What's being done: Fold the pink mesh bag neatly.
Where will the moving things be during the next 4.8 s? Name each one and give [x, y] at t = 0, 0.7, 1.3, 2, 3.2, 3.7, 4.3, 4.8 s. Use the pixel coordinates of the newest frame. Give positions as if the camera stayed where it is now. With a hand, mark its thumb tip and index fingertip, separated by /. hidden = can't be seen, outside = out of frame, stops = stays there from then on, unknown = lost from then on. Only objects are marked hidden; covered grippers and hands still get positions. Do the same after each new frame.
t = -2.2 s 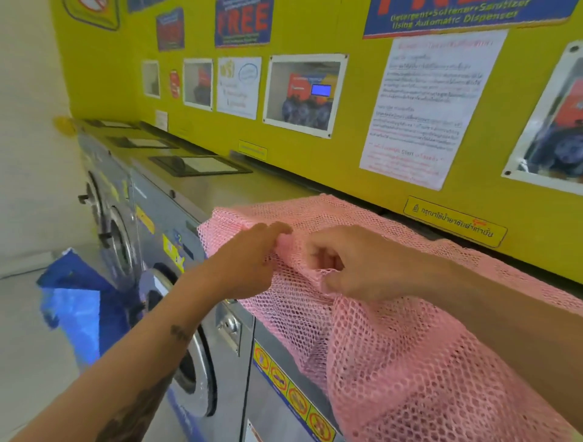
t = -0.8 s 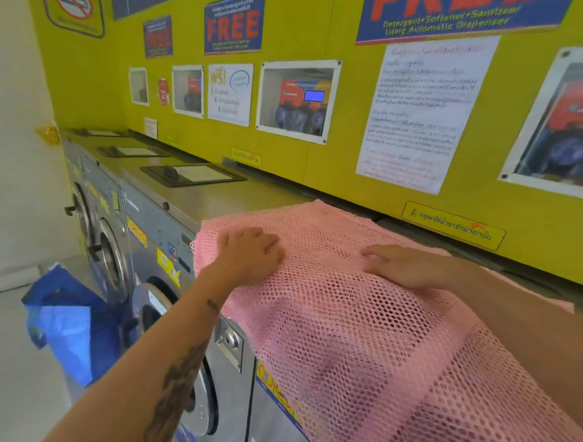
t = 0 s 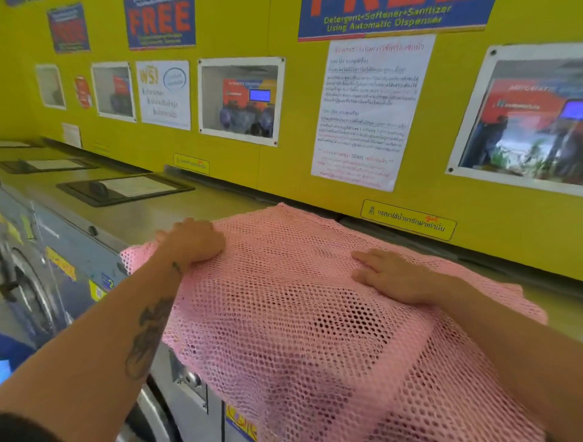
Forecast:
pink mesh bag: [328, 324] [325, 308] [354, 329] [346, 319] [255, 291] [259, 297] [261, 288] [258, 274]
left hand: [226, 237]/[218, 239] [562, 360]/[529, 331] [493, 381]/[481, 351] [319, 344]/[330, 335] [255, 247]/[252, 232] [251, 251]/[229, 241] [257, 327]/[256, 283] [235, 367]/[242, 290]
right hand: [351, 269]/[351, 251] [548, 369]/[488, 325] [522, 327]/[473, 308] [427, 222]/[437, 218] [286, 247]/[288, 234] [292, 241]/[297, 240] [299, 268]/[284, 249] [280, 365]/[263, 310]

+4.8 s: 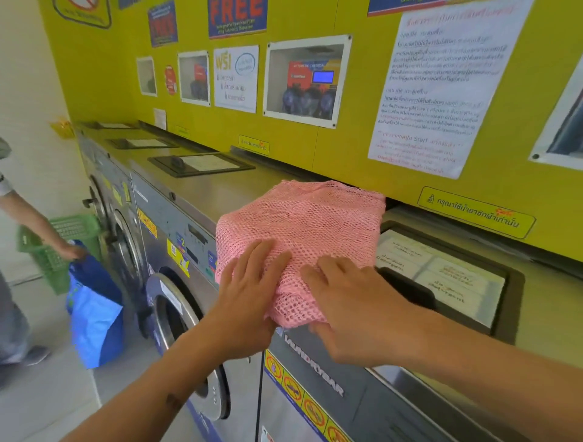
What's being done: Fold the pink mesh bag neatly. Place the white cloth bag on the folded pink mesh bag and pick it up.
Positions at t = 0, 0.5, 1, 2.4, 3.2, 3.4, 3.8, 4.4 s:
pink mesh bag: [302, 242] [375, 251] [405, 276] [343, 232] [429, 256] [447, 265] [446, 264] [469, 287]
left hand: [275, 321]/[287, 255] [318, 284]/[329, 256] [373, 250]/[385, 226] [338, 221]/[335, 199] [400, 235]/[395, 223] [413, 249]/[416, 228] [419, 241]/[417, 228] outside
right hand: [314, 323]/[304, 274] [444, 289]/[433, 302] [466, 269]/[432, 224] [357, 225]/[363, 199] [453, 272]/[462, 238] [471, 275]/[481, 242] [482, 285]/[493, 260] outside

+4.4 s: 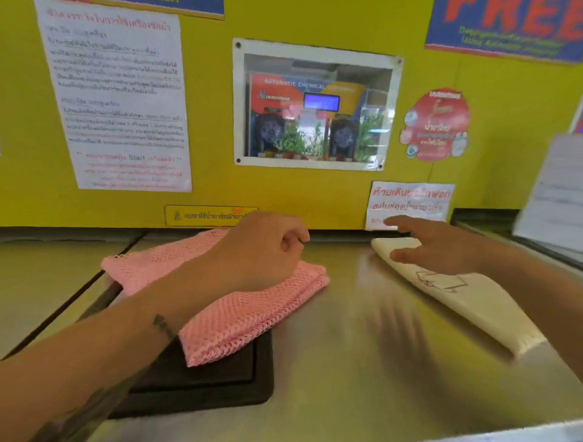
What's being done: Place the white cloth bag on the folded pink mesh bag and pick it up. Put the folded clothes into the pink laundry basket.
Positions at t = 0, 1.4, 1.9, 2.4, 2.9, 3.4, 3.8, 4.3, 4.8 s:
pink mesh bag: [228, 305] [228, 305] [228, 305] [228, 305] [228, 305] [222, 350] outside hidden hidden
white cloth bag with shirt print: [460, 292] [432, 304] [256, 241] [229, 276] [238, 283] [237, 276] [209, 317] hidden hidden
left hand: [305, 239]/[317, 240] [402, 270]/[393, 246] [209, 219]/[197, 194] [180, 258]/[173, 244] [186, 271]/[150, 262] [168, 271]/[198, 238] [70, 309]/[108, 226] unknown
right hand: [394, 255]/[389, 223] [441, 269]/[419, 237] [271, 187]/[256, 167] [274, 258]/[250, 248] [253, 252]/[254, 234] [251, 261]/[246, 232] [244, 271]/[231, 218] unknown

